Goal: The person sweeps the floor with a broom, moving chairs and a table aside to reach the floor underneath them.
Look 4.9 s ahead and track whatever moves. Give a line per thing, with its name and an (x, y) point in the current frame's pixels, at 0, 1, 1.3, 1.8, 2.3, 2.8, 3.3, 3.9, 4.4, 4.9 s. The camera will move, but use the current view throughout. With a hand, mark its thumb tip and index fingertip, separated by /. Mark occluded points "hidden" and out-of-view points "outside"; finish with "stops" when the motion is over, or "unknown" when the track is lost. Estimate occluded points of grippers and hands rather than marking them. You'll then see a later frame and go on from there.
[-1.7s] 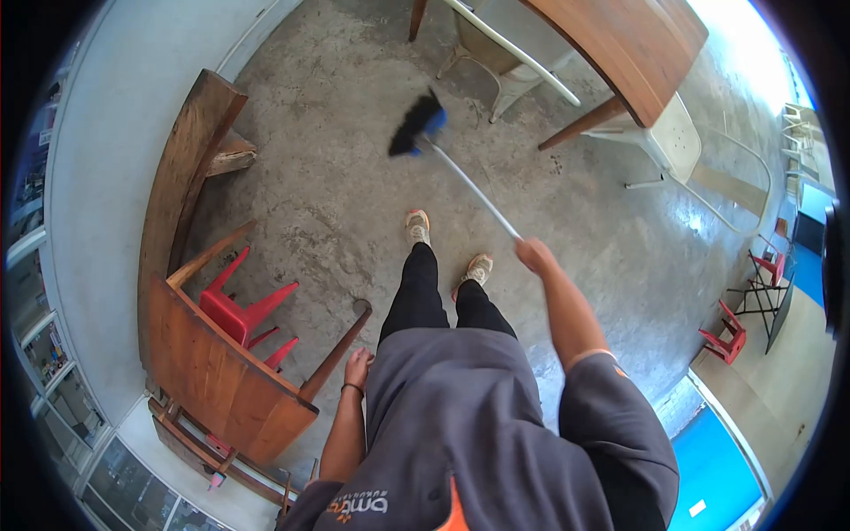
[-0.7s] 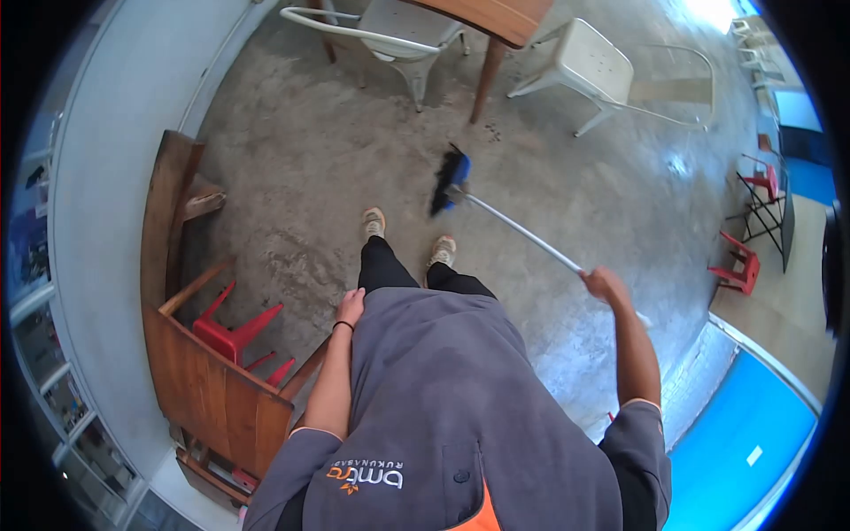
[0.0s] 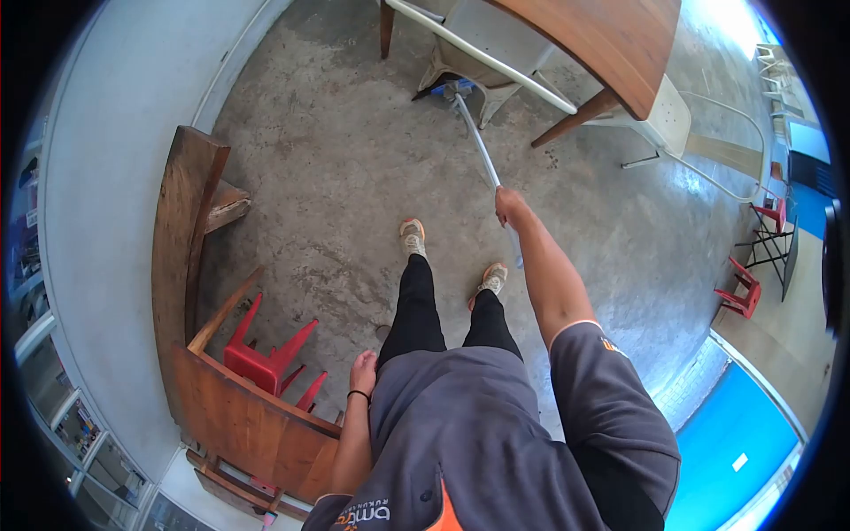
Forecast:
blue broom with black bristles and grey handle: (479, 146) (665, 302) (621, 286) (602, 258) (672, 259) (628, 214) (696, 287) (727, 239) (745, 172) (724, 128)
white metal armchair: (671, 122) (671, 122) (671, 122) (671, 122) (671, 122) (671, 122) (671, 122) (671, 122) (677, 118) (704, 125)
left hand: (374, 354)/(373, 352) (415, 357)/(409, 353) (437, 325)/(433, 324) (435, 258)/(428, 263) (492, 218)/(483, 207) (555, 247)/(541, 236) (644, 219)/(634, 210) (720, 182)/(713, 183) (718, 174)/(710, 179) (744, 192)/(737, 196)
right hand: (496, 186)/(497, 207) (677, 349)/(676, 352) (667, 357)/(669, 361) (658, 305)/(658, 312) (711, 300)/(709, 306) (694, 260)/(691, 266) (725, 324)/(722, 328) (753, 255)/(753, 261) (779, 185)/(776, 183) (766, 154)/(760, 150)

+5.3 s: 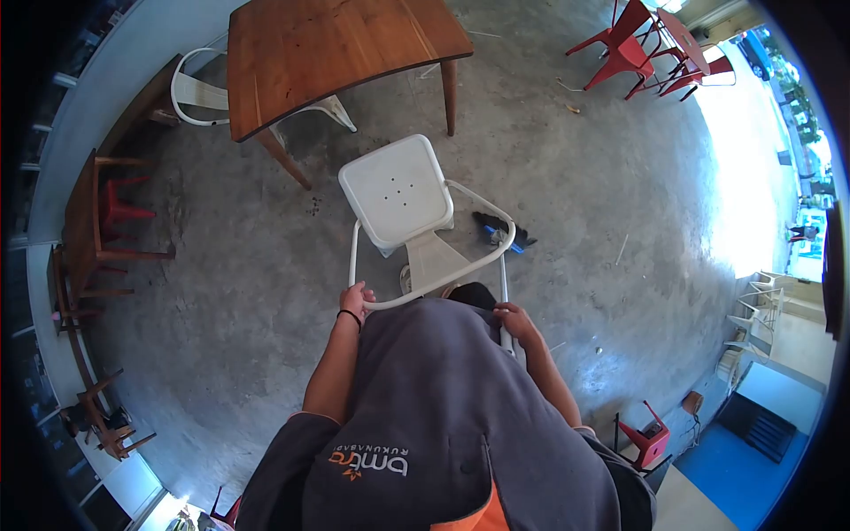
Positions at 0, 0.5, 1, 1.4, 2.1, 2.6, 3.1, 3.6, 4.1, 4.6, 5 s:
blue broom with black bristles and grey handle: (505, 281) (504, 277) (504, 277) (504, 277) (504, 277) (506, 274) (529, 216) (570, 141) (540, 83) (453, 24) (456, 45)
white metal armchair: (401, 204) (402, 202) (393, 182) (377, 149) (361, 127) (358, 128) (382, 121) stops
left hand: (363, 281)/(364, 285) (366, 288)/(363, 287) (336, 247)/(334, 244) (316, 203)/(314, 202) (303, 169)/(302, 168) (289, 174)/(292, 176) (419, 233)/(419, 241) (465, 144)/(461, 151) (482, 46)/(470, 45) (470, 17)/(449, 1) (466, 16)/(447, 1)
right hand: (497, 307)/(498, 304) (494, 222)/(490, 226) (488, 184)/(488, 181) (465, 140)/(466, 138) (434, 107)/(433, 106) (488, 298)/(511, 299) (530, 274)/(540, 280) (601, 198)/(603, 216) (603, 102)/(609, 111) (495, 18)/(497, 25) (497, 35)/(503, 44)

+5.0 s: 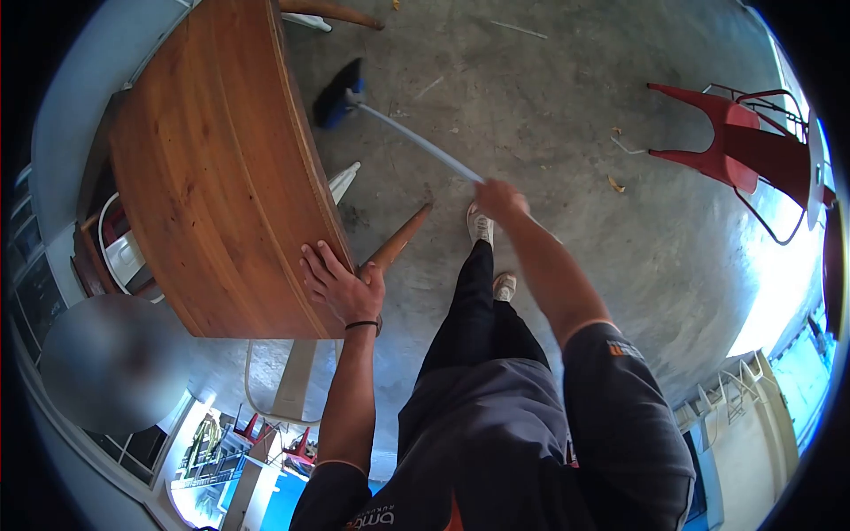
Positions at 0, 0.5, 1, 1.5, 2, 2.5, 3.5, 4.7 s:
blue broom with black bristles and grey handle: (418, 141) (630, 287) (626, 329) (470, 244) (572, 266) (663, 361) outside (696, 317)
left hand: (369, 261)/(321, 240) (365, 273)/(323, 255) (368, 276)/(331, 261) (367, 271)/(332, 251) (363, 273)/(328, 252) (365, 274)/(329, 258) (312, 195)/(276, 191) (323, 180)/(287, 176)
right hand: (480, 182)/(490, 193) (669, 360)/(672, 366) (650, 417)/(659, 421) (514, 304)/(518, 306) (618, 333)/(621, 339) (663, 407)/(661, 413) (484, 9)/(495, 4) (710, 375)/(711, 380)

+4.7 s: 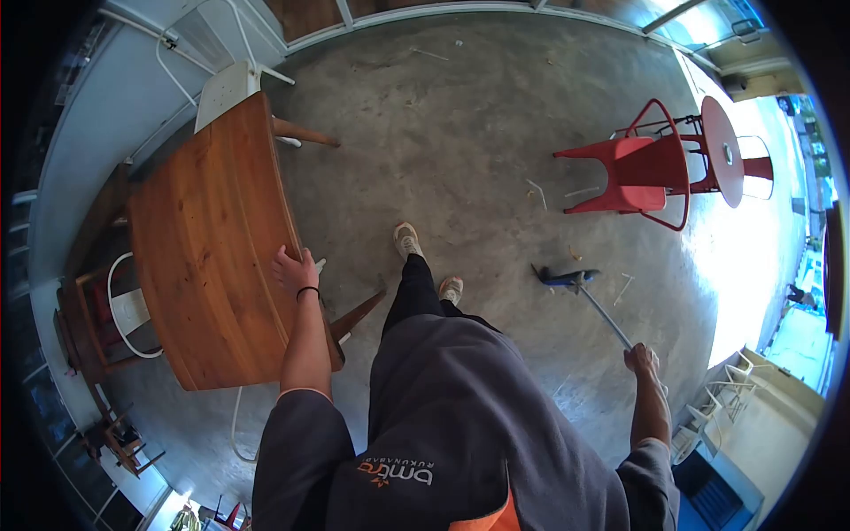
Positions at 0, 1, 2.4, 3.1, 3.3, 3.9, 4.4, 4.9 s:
blue broom with black bristles and grey handle: (603, 315) (399, 68) (277, 65) (381, 18) outside outside (404, 20) outside
left hand: (305, 250)/(284, 247) (269, 133)/(243, 131) (244, 97)/(225, 112) (246, 92)/(226, 112) (255, 79)/(234, 98) outside outside outside
right hand: (630, 351)/(636, 356) (468, 92)/(484, 97) (297, 51)/(308, 49) outside outside (354, 2)/(360, 4) (431, 58)/(432, 59) (474, 21)/(478, 20)

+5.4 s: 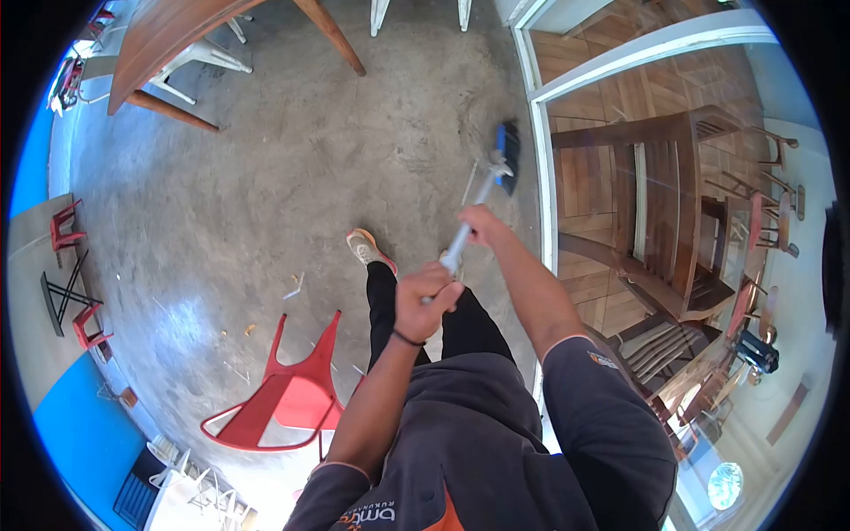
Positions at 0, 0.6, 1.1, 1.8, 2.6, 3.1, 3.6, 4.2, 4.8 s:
blue broom with black bristles and grey handle: (478, 206) (379, 333) (481, 295) (230, 394) (311, 177) (136, 233) (98, 166) (107, 203) (49, 282)
left hand: (458, 287)/(447, 306) outside (442, 362)/(424, 372) (254, 469)/(257, 483) (250, 249)/(249, 268) (108, 260)/(107, 277) (53, 226)/(55, 243) (83, 247)/(84, 256) (26, 296)/(30, 304)
right hand: (457, 213)/(460, 216) (337, 347)/(348, 348) (468, 280)/(472, 285) (249, 392)/(253, 389) (339, 176)/(344, 178) (166, 260)/(167, 254) (138, 169)/(143, 167) (132, 224)/(133, 219) (69, 296)/(70, 292)

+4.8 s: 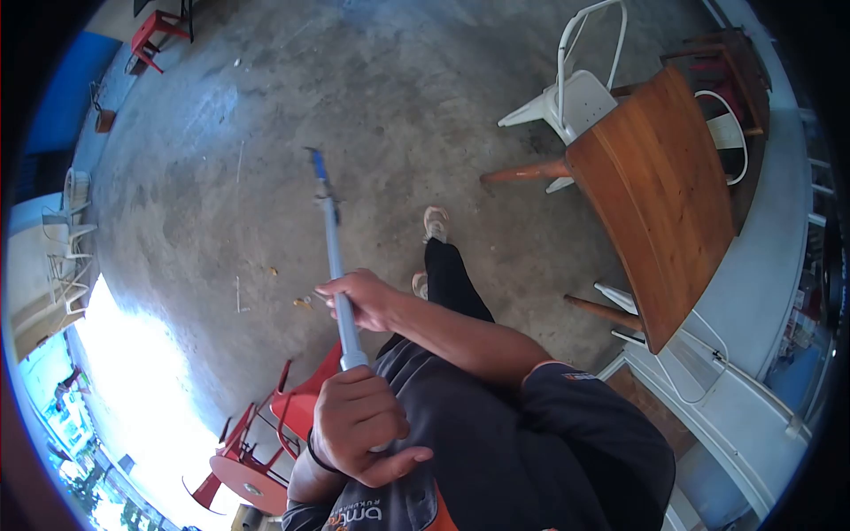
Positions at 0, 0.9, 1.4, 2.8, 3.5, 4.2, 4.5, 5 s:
blue broom with black bristles and grey handle: (333, 252) outside outside outside (530, 25) outside outside outside
right hand: (320, 286)/(332, 289) outside outside outside (511, 10)/(500, 6) outside outside outside

